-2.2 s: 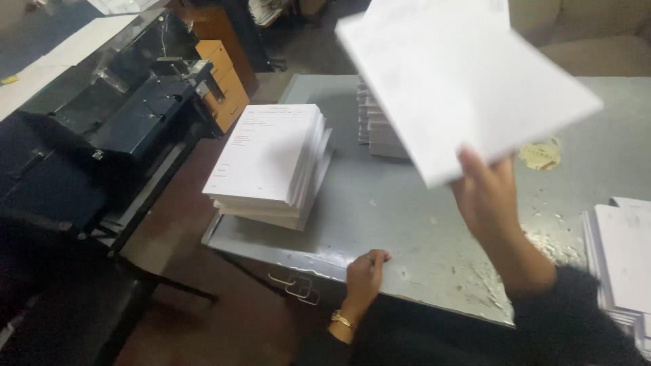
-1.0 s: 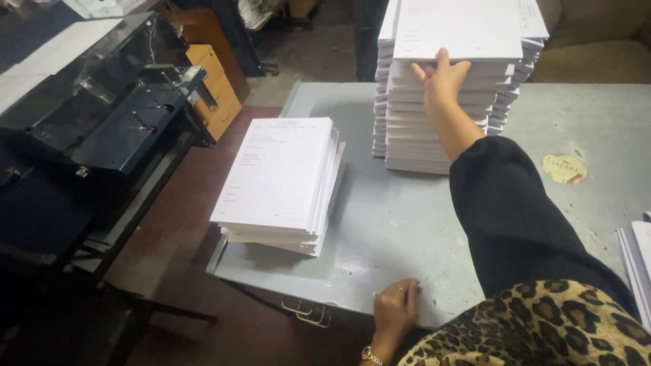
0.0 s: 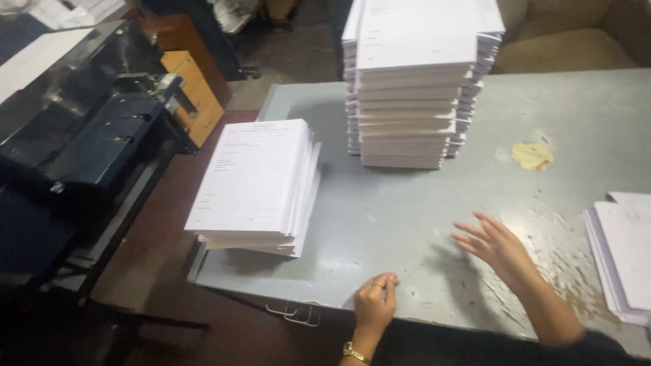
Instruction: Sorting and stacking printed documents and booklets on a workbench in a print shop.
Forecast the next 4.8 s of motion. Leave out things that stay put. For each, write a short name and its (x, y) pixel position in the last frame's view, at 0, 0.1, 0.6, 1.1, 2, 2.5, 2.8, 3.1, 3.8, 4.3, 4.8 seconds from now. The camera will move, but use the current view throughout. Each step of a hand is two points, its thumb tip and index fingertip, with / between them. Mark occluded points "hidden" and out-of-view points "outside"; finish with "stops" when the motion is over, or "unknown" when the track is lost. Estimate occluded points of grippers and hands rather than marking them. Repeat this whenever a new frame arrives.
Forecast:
bundle of white printed forms: (417, 30) (417, 30) (417, 30) (422, 26) (436, 8) (426, 10) (432, 8) (445, 6) outside outside (464, 24)
left hand: (391, 277)/(395, 277) (390, 278)/(396, 280) (393, 178)/(401, 171) (421, 63)/(413, 73) (422, 42)/(379, 58) (412, 46)/(379, 60) (421, 45)/(381, 65) (431, 42)/(387, 64) (431, 38)/(389, 57) (433, 39)/(393, 60) (427, 60)/(416, 78)
right hand: (485, 222)/(473, 213) (540, 250)/(522, 241) (565, 311)/(565, 296) (580, 320)/(576, 309) (568, 321)/(570, 307) (513, 69)/(524, 36) (483, 41)/(478, 25) (490, 39)/(476, 37) (492, 41)/(478, 36) (490, 40)/(481, 32) (601, 182)/(602, 157)

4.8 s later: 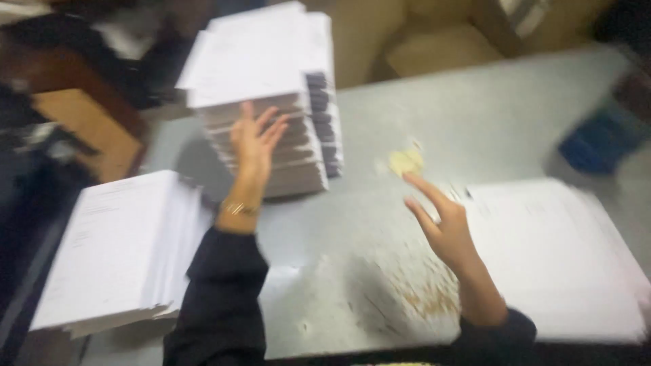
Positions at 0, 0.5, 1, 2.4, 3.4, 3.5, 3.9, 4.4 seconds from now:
stack of white printed forms: (559, 254) (549, 248) (527, 242) (376, 287) (378, 290) (379, 290) (379, 292) (371, 347)
thin set of printed forms: hidden hidden hidden hidden (545, 248) (546, 249) (543, 245) (402, 257)
left hand: (245, 104)/(253, 117) (325, 260)/(338, 262) (345, 278)/(363, 280) (339, 296)/(318, 272) (342, 299)/(335, 282) (341, 299)/(336, 281) (339, 298)/(319, 268) (300, 288)/(337, 283)
right hand: (405, 200)/(404, 177) (531, 300)/(526, 271) (542, 260)/(531, 253) (566, 294)/(553, 278) (519, 299)/(513, 270) (523, 297)/(514, 270) (547, 288)/(522, 264) (455, 308)/(436, 301)

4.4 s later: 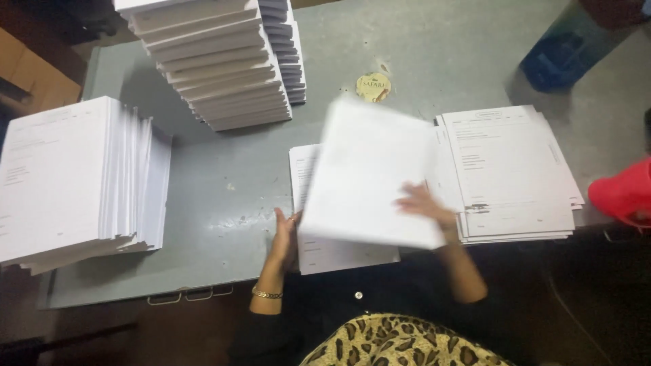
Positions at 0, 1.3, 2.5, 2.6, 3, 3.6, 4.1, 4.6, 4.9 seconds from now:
stack of white printed forms: (341, 254) (345, 209) (345, 211) (345, 211) (344, 209) (344, 214) (365, 239) (379, 284) (367, 217)
thin set of printed forms with ink smudge: (506, 171) (498, 150) (348, 209) (347, 210) (345, 209) hidden hidden hidden hidden
thin set of printed forms: hidden hidden (506, 162) (501, 162) (549, 131) (349, 217) hidden hidden hidden
left hand: (272, 213)/(310, 208) (308, 223)/(317, 209) (311, 218)/(289, 196) (311, 218)/(290, 195) (300, 213)/(292, 197) (312, 217)/(294, 205) (310, 285)/(342, 275) (313, 299)/(313, 281) (308, 260)/(300, 241)
right hand: (420, 218)/(402, 213) (499, 185)/(496, 174) (492, 199)/(487, 182) (487, 197)/(493, 173) (546, 176)/(554, 190) (409, 226)/(389, 219) (405, 277)/(402, 265) (435, 289)/(432, 281) (419, 248)/(426, 235)

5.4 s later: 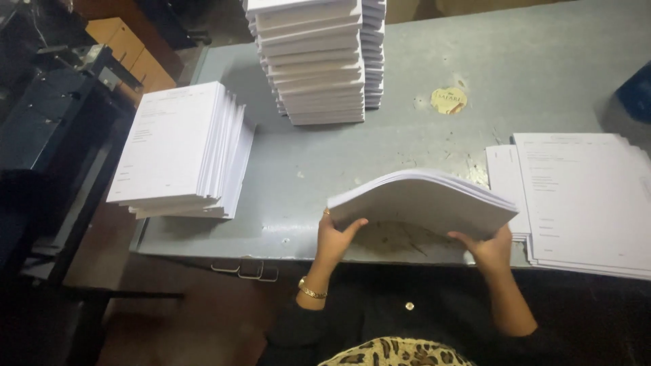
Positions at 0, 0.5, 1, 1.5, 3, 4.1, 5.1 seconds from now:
stack of white printed forms: (419, 201) (421, 206) (415, 215) (416, 208) (405, 222) (397, 262) (413, 260)
left hand: (371, 221)/(347, 201) (362, 215)/(342, 190) (349, 219)/(341, 209) (338, 215)/(334, 193) (349, 236)/(364, 226) (356, 272)/(352, 257) (378, 276)/(359, 253)
right hand: (451, 232)/(484, 205) (460, 212)/(478, 190) (452, 225)/(477, 206) (462, 221)/(478, 206) (424, 263)/(424, 253) (439, 294)/(436, 274) (445, 285)/(458, 280)

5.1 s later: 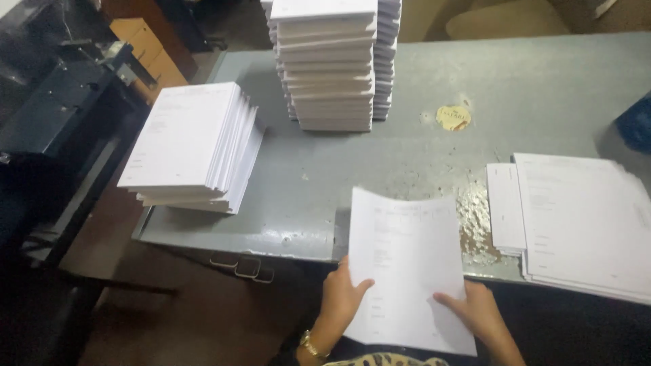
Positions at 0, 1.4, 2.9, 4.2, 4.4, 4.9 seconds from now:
stack of white printed forms: (407, 269) (404, 207) (400, 220) (400, 209) stops
left hand: (372, 282)/(354, 258) (457, 296)/(445, 275) (394, 210)/(400, 204) (383, 216)/(403, 210) (394, 218)/(401, 211) (392, 213)/(392, 194)
right hand: (437, 296)/(450, 293) (416, 245)/(423, 235) (421, 239)/(438, 239) (389, 245)/(416, 207) (385, 246)/(414, 208) (390, 254)/(416, 214)

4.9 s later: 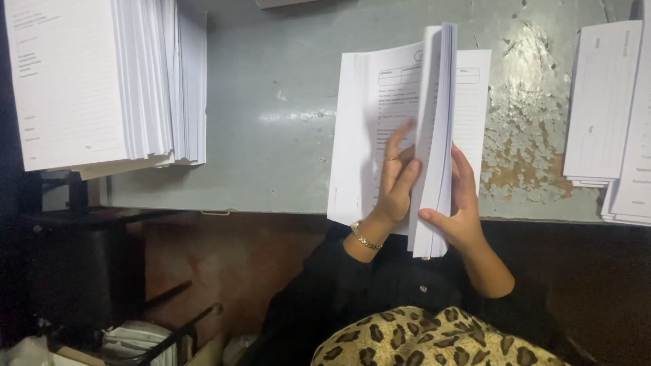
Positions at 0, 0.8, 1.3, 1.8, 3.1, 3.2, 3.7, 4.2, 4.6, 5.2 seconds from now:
left hand: (420, 162)/(419, 124) (419, 165)/(427, 135) (422, 169)/(431, 136) (415, 167)/(429, 135) (415, 161)/(427, 129) (418, 166)/(426, 128) (414, 161)/(412, 121) (425, 168)/(427, 131) stops

